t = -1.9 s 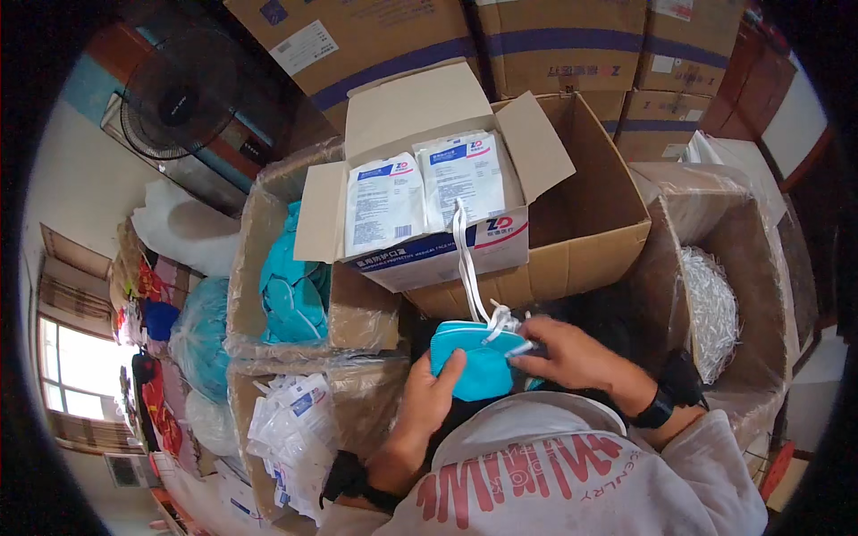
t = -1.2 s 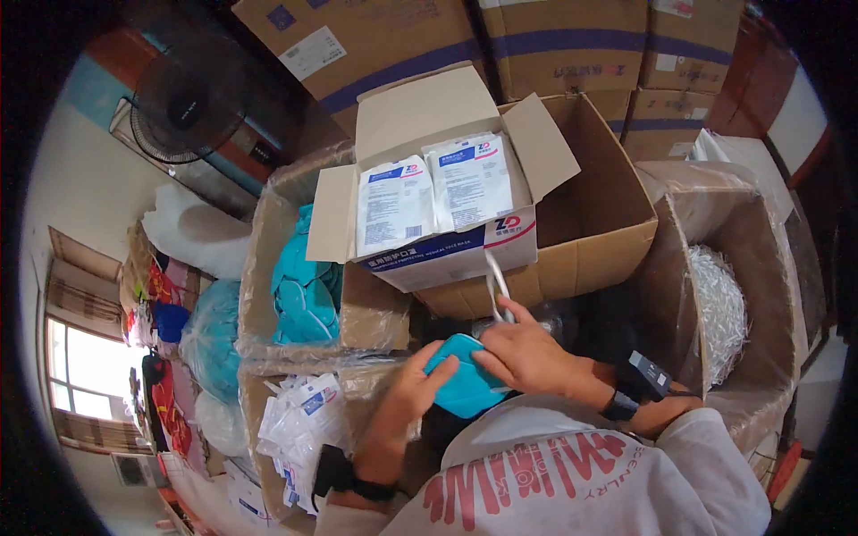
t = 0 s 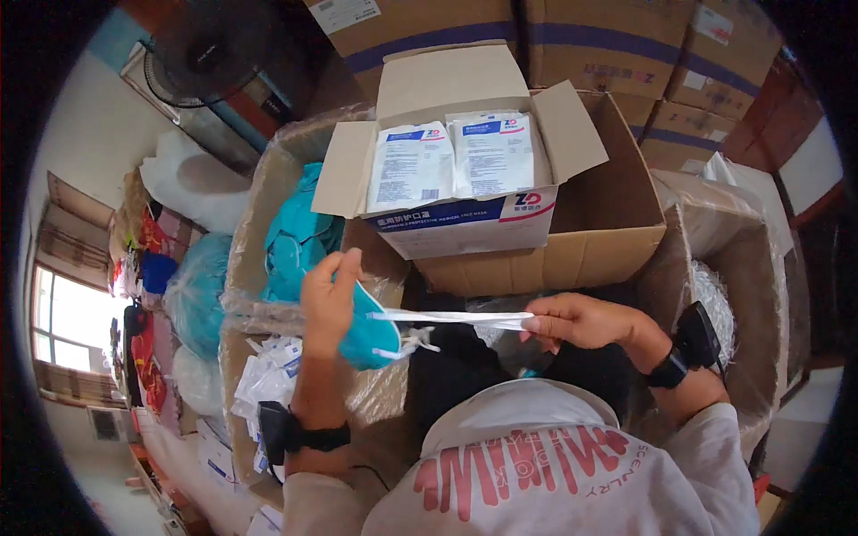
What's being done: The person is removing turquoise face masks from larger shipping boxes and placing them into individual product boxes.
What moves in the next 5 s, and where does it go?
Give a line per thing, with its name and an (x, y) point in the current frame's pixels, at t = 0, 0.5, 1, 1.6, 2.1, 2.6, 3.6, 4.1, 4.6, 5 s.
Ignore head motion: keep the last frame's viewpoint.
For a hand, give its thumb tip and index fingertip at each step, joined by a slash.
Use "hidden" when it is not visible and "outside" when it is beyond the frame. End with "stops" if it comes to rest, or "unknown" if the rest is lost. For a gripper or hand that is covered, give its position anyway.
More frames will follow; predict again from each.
turquoise face masks with white straps: (367, 332) (455, 405) (433, 379) (402, 338) (377, 312) (365, 354) (453, 390) (443, 409) (436, 382) (427, 368)
left hand: (366, 257)/(365, 277) (487, 365)/(496, 354) (504, 432)/(508, 427) (367, 248)/(381, 278) (329, 206)/(341, 239) (379, 305)/(372, 296) (428, 336)/(444, 333) (507, 428)/(499, 424) (457, 334)/(462, 325) (450, 307)/(443, 320)
right hand: (531, 325)/(528, 343) (495, 374)/(490, 375) (553, 426)/(560, 424) (566, 240)/(564, 274) (450, 381)/(434, 396) (490, 350)/(501, 370) (457, 360)/(464, 362) (561, 429)/(565, 429) (536, 316)/(536, 321) (527, 299)/(527, 306)

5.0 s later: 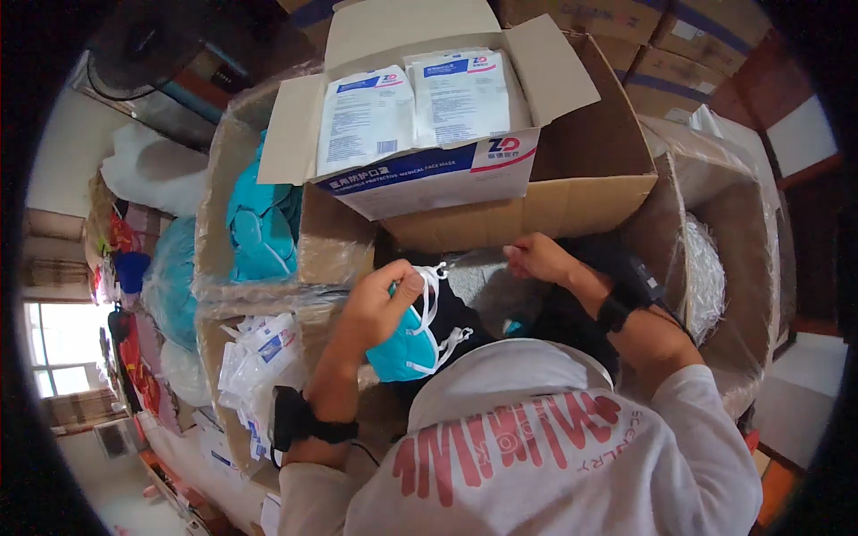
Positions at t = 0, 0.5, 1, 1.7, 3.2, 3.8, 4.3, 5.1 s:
turquoise face masks with white straps: (402, 342) (391, 324) (400, 319) (310, 195) (220, 238) hidden hidden hidden
white and blue mask packet: (366, 121) (366, 121) (366, 121) (366, 121) (366, 121) (366, 121) (368, 118) (339, 73)
white and blue mask packet: (460, 98) (460, 98) (460, 98) (460, 98) (460, 98) (460, 98) (467, 97) (495, 36)
left hand: (419, 276)/(414, 288) (348, 244)/(376, 271) (402, 252)/(391, 263) (241, 167)/(255, 171) (168, 245)/(186, 250) (356, 128)/(336, 113) (369, 121)/(331, 109) (306, 62)/(313, 59)
right hand: (506, 254)/(507, 262) (448, 261)/(445, 280) (420, 326)/(414, 305) (338, 465)/(330, 450) (727, 223)/(721, 225) (482, 92)/(483, 67) (466, 77)/(475, 54) (532, 8)/outside

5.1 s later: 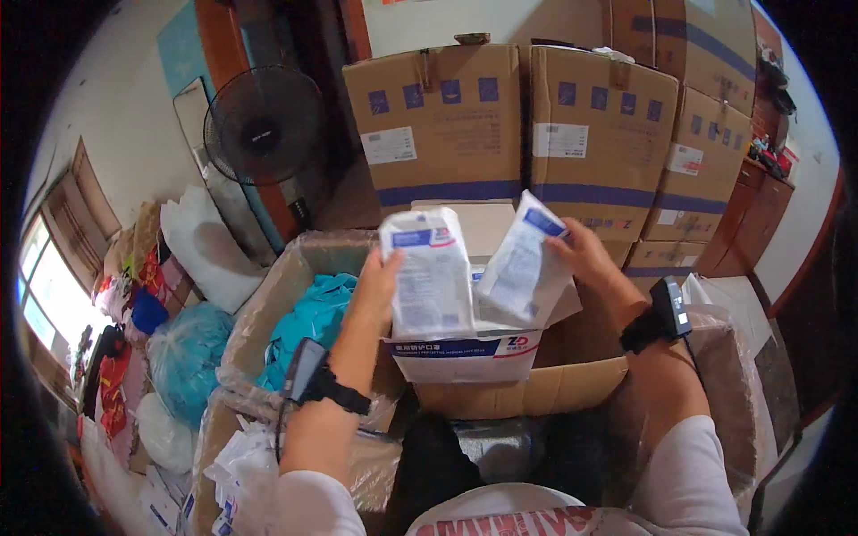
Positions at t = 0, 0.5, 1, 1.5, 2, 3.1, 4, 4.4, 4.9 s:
white and blue mask packet: (428, 273) (411, 302) (430, 403) (433, 502) (409, 474) (416, 422) (412, 424) (413, 436) (413, 454)
white and blue mask packet: (524, 263) (454, 310) (452, 388) (442, 500) (441, 484) (461, 412) (497, 406) (500, 409) (496, 416)
turquoise face mask with white straps: hidden hidden hidden hidden (419, 448) (524, 377) (467, 470) (461, 475) (465, 483)
left hand: (402, 252)/(404, 249) (411, 287)/(424, 279) (434, 380)/(443, 357) (464, 452)/(457, 461) (396, 416)/(398, 420) (392, 414)/(397, 408) (397, 424)/(404, 415) (406, 432)/(411, 422) (412, 437)/(417, 426)
right hand: (550, 243)/(554, 228) (473, 283)/(469, 240) (472, 363)/(472, 343) (472, 463)/(484, 452) (482, 496)/(491, 483) (545, 337)/(534, 341) (441, 424)/(437, 416) (432, 437)/(434, 426) (434, 455)/(433, 446)

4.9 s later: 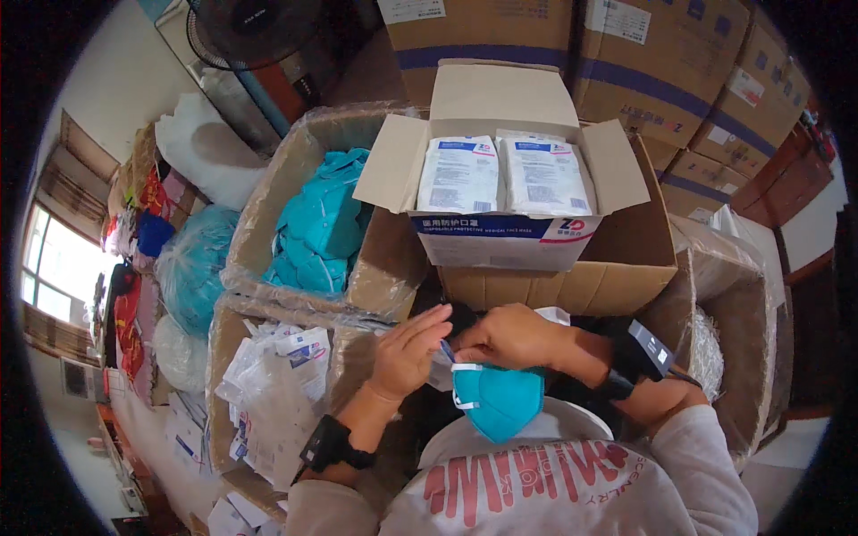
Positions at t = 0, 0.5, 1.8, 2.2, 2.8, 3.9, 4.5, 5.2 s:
white and blue mask packet: (444, 362) (452, 349) (287, 367) (300, 366) (291, 377) hidden hidden hidden
white and blue mask packet: (547, 319) (544, 323) (299, 354) (304, 363) (291, 376) hidden hidden hidden
turquoise face mask with white straps: (500, 399) (487, 393) (557, 300) (530, 346) (531, 372) (520, 337) (507, 346) (433, 322)
turquoise face mask with white straps: hidden hidden (496, 232) (491, 271) (492, 291) (519, 331) (506, 340) (433, 318)
left hand: (442, 339)/(448, 325) (437, 342)/(445, 328) (290, 369)/(288, 365) (338, 394)/(338, 399) (345, 347)/(355, 337) (494, 323)/(508, 314) (502, 330)/(497, 321) (426, 258)/(428, 264)
right hand: (466, 362)/(465, 349) (463, 335)/(470, 331) (547, 235)/(540, 235) (541, 279)/(542, 285) (543, 318)/(541, 313) (551, 336)/(557, 327) (523, 336)/(525, 326) (548, 346)/(544, 359)

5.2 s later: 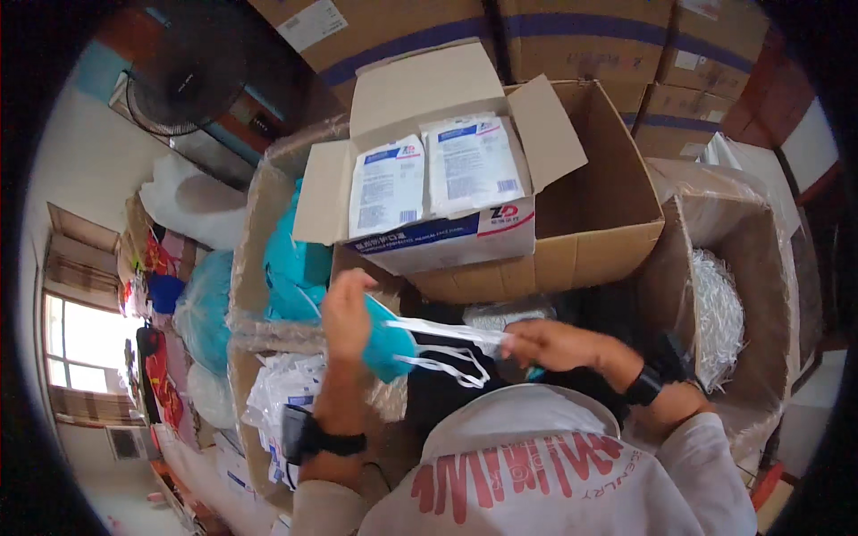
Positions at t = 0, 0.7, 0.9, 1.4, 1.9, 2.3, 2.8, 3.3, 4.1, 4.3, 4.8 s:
turquoise face mask with white straps: (383, 340) (431, 439) (418, 449) (419, 424) (420, 393) (422, 363) (379, 315) (331, 317) (346, 319) (331, 324) (421, 412)
turquoise face mask with white straps: (383, 336) (431, 439) (418, 449) (421, 424) (425, 392) (429, 360) (386, 310) (335, 312) (349, 314) (333, 320) (421, 412)
left hand: (366, 279)/(373, 283) (473, 399)/(474, 391) (481, 419)/(483, 423) (501, 429)/(498, 432) (497, 438)/(495, 441) (394, 273)/(422, 289) (328, 221)/(353, 230) (278, 243)/(301, 242) (281, 252)/(306, 246) (289, 262)/(302, 258) (460, 369)/(461, 334)
right hand: (507, 345)/(511, 356) (485, 408)/(480, 404) (488, 426)/(493, 417) (579, 452)/(564, 448) (645, 423)/(649, 423) (587, 300)/(579, 325) (449, 318)/(436, 361) (474, 353)/(478, 374) (432, 354)/(420, 377) (440, 373)/(431, 391) (451, 359)/(454, 369)

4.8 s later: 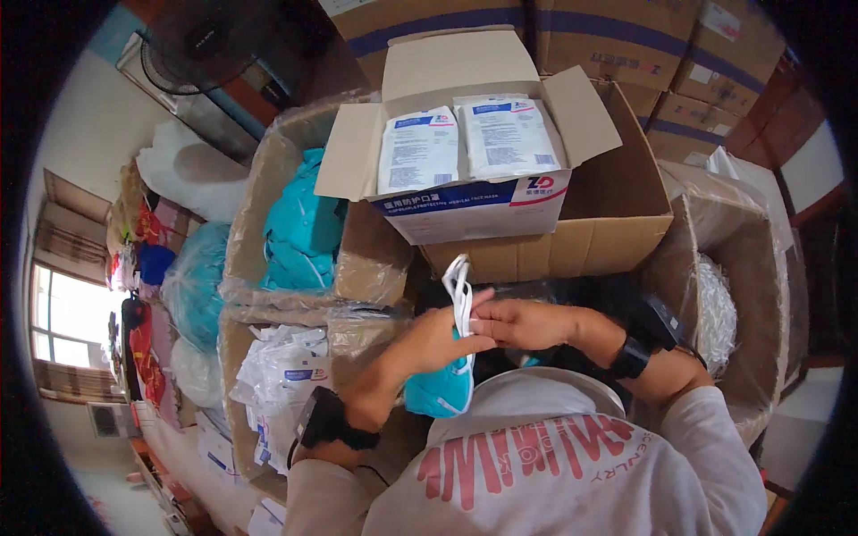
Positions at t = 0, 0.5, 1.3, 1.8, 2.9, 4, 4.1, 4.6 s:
turquoise face mask with white straps: (441, 385) (433, 379) (460, 395) (449, 402) (465, 398) (443, 341) (459, 348) (347, 270)
turquoise face mask with white straps: (441, 385) (433, 379) (463, 394) (449, 402) (465, 398) (443, 341) (459, 348) (352, 266)
left hand: (484, 339)/(484, 305) (437, 315)/(450, 318) (484, 341)/(488, 339) (487, 362)/(488, 360) (519, 416)/(514, 417) (446, 273)/(444, 275) (437, 262)/(453, 281) (273, 224)/(308, 241)
right hand: (478, 326)/(477, 339) (504, 348)/(500, 346) (498, 346)/(499, 317) (491, 356)/(495, 355) (592, 407)/(603, 413) (475, 335)/(474, 335) (462, 317)/(460, 324) (421, 435)/(399, 421)

